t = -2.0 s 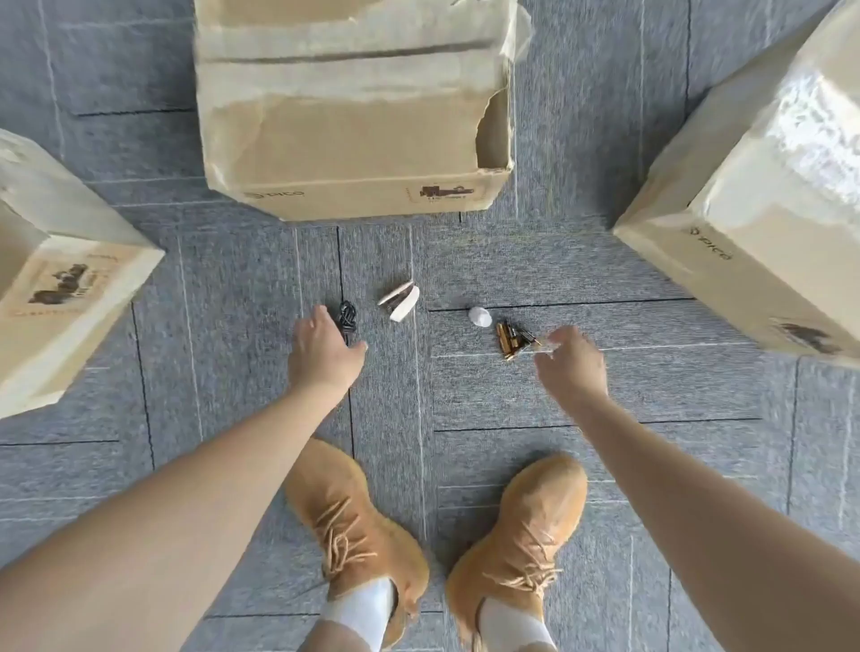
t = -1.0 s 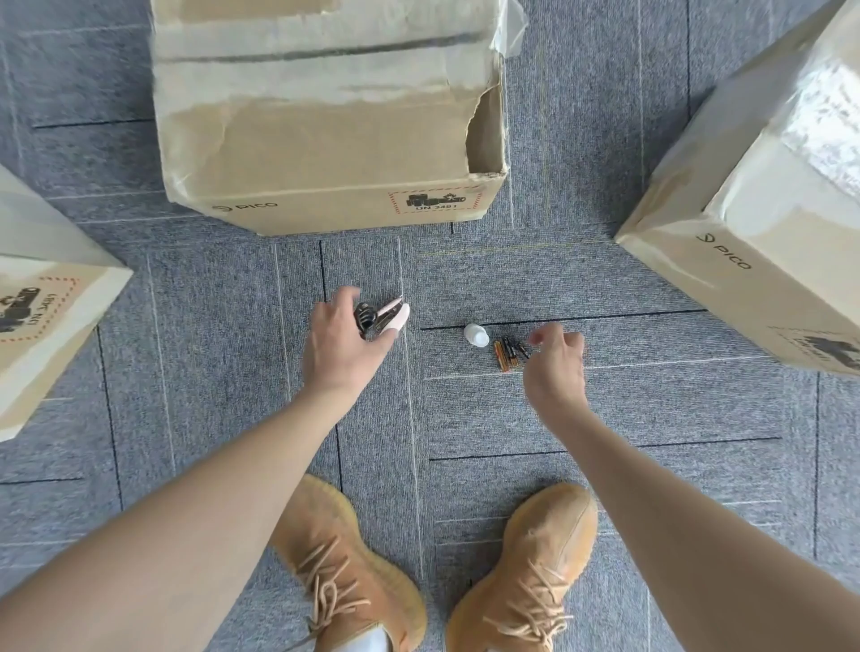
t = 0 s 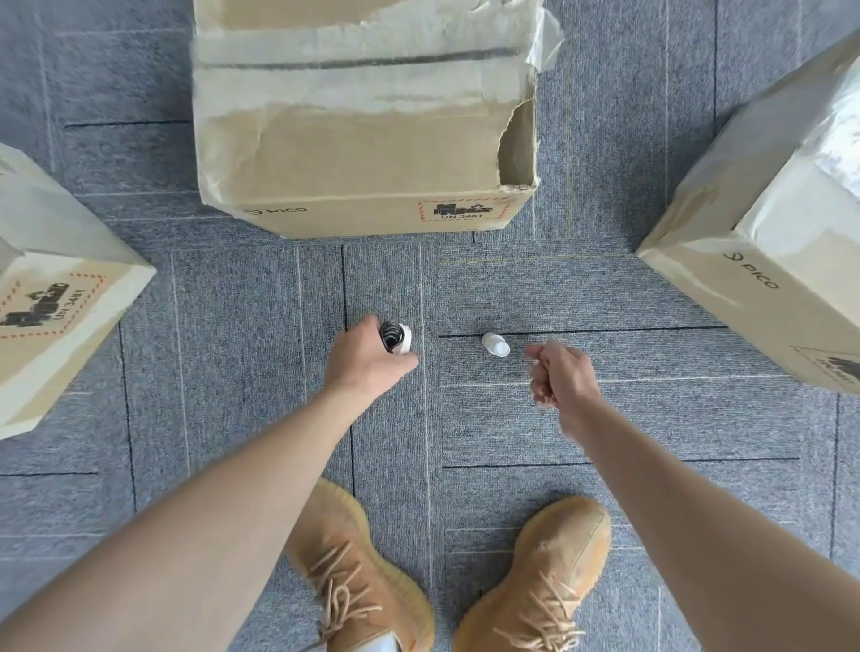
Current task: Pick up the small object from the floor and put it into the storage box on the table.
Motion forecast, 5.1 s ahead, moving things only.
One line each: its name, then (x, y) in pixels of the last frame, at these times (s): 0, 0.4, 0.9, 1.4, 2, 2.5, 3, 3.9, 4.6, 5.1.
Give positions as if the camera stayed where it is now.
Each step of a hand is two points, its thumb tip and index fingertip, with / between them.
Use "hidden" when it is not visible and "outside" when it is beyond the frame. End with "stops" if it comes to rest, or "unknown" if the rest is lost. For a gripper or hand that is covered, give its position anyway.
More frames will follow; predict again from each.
coiled black cable: (390, 335) (389, 343) (393, 351) (388, 354) (154, 388) hidden hidden hidden hidden hidden
small pink and white stapler: (404, 337) (404, 345) (405, 352) (401, 354) (195, 373) hidden hidden hidden hidden hidden
small white-capped glue bottle: (496, 344) (496, 344) (490, 340) (492, 341) (392, 282) hidden hidden hidden hidden hidden
left hand: (412, 361)/(387, 348) (408, 368)/(389, 353) (411, 370)/(400, 338) (406, 373)/(396, 342) (201, 425)/(178, 360) unknown
right hand: (540, 360)/(524, 359) (519, 366)/(512, 375) (472, 338)/(497, 336) (487, 350)/(487, 335) (380, 327)/(362, 294) unknown

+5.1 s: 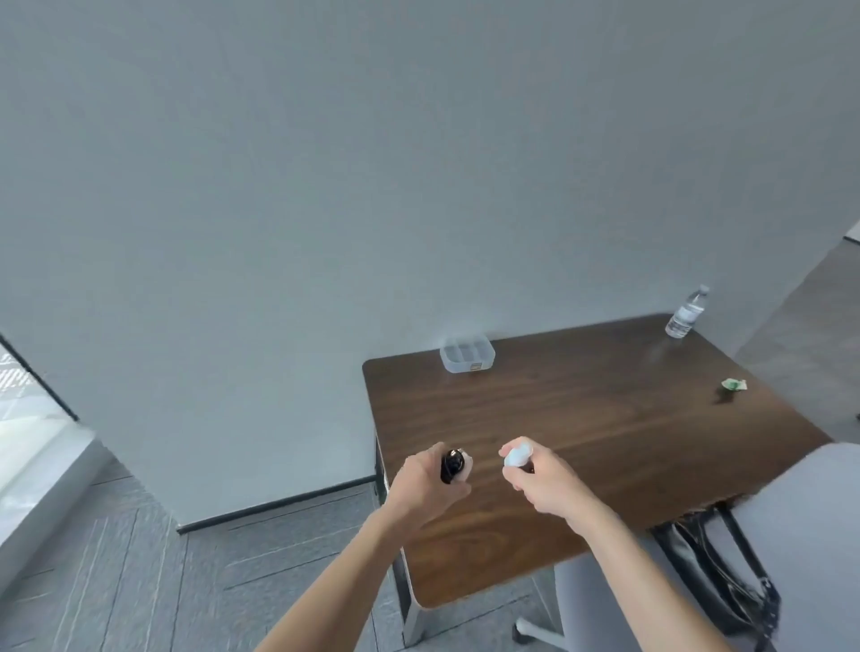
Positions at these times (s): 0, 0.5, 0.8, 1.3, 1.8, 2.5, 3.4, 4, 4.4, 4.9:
coiled black cable: (451, 465) (447, 359) (454, 339) (453, 338) (451, 346) (448, 344) (452, 356) stops
small pink and white stapler: (465, 465) (456, 358) (461, 338) (448, 338) (436, 338) hidden (450, 345) stops
small white-capped glue bottle: (519, 457) (494, 343) (489, 327) (469, 327) (468, 336) (462, 340) stops
left hand: (467, 475)/(443, 476) (459, 357)/(445, 362) (466, 330)/(457, 337) (456, 338)/(451, 333) (453, 345)/(444, 338) (452, 342)/(449, 337) (457, 349)/(450, 348) (449, 348)/(445, 351) (441, 368)/(437, 370) (397, 427)/(387, 429)
right hand: (512, 471)/(501, 459) (487, 348)/(481, 344) (486, 330)/(479, 329) (467, 328)/(465, 332) (466, 336)/(465, 340) (465, 340)/(465, 348) (471, 350)/(468, 347) (475, 344)/(466, 343) (475, 339)/(471, 346) (421, 408)/(417, 409)

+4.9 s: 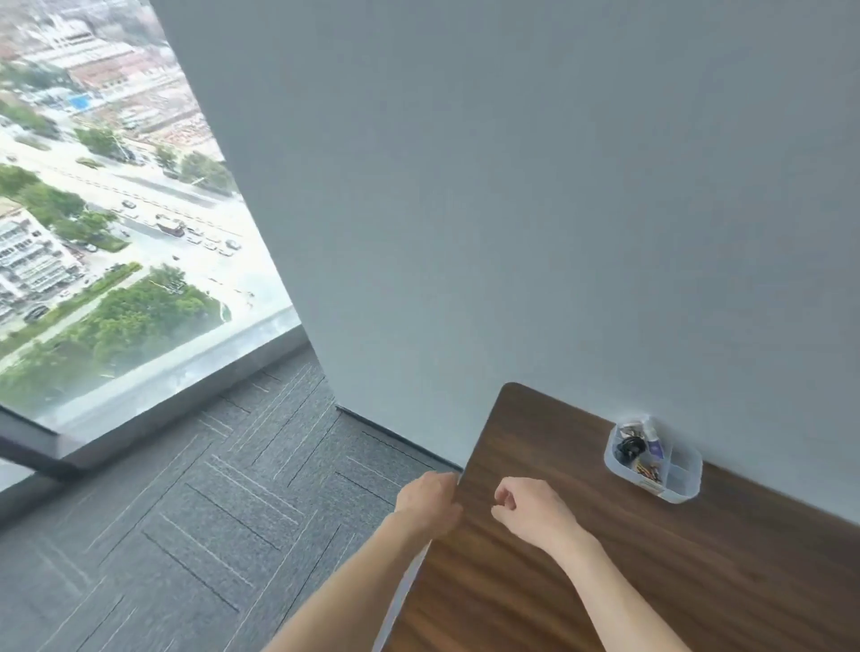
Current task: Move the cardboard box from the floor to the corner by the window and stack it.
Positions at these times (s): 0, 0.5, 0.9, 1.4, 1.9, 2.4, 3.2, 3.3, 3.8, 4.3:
left hand: (456, 501)/(450, 491) outside unknown
right hand: (496, 506)/(496, 499) outside unknown

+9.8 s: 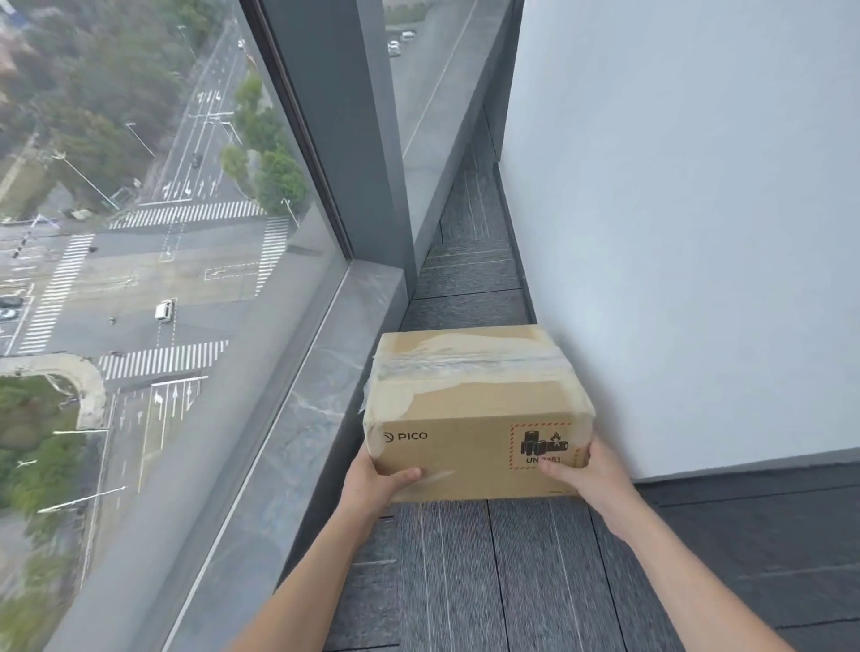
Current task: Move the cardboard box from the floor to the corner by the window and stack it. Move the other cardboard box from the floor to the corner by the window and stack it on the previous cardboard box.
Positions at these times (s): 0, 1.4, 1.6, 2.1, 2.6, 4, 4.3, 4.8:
cardboard box with shiny tape: (477, 413) (476, 374) (476, 374) (476, 374) (476, 374) hidden hidden hidden
left hand: (423, 476)/(401, 445) (423, 472)/(401, 446) (414, 500)/(406, 473) unknown
right hand: (535, 467)/(549, 434) (526, 467)/(547, 448) (540, 500)/(561, 471) unknown

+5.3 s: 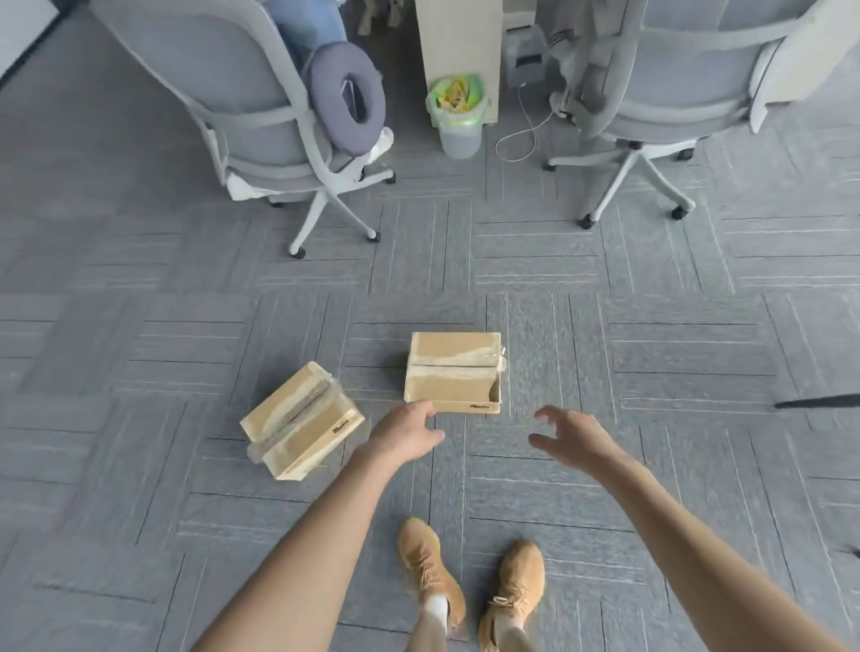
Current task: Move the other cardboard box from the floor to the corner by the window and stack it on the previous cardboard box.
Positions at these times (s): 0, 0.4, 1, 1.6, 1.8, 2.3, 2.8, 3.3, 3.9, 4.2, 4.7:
cardboard box with torn corner: (454, 372) (454, 372) (457, 368) (464, 367) (477, 361) (581, 234) hidden hidden hidden hidden hidden
left hand: (442, 431)/(434, 414) (433, 428)/(428, 420) (429, 408)/(409, 400) (436, 403)/(425, 392) (442, 391)/(428, 376) (490, 277)/(466, 233) unknown
right hand: (530, 441)/(536, 416) (503, 433)/(511, 417) (475, 410)/(492, 405) (487, 398)/(499, 389) (497, 391)/(513, 379) (633, 300)/(665, 280) unknown

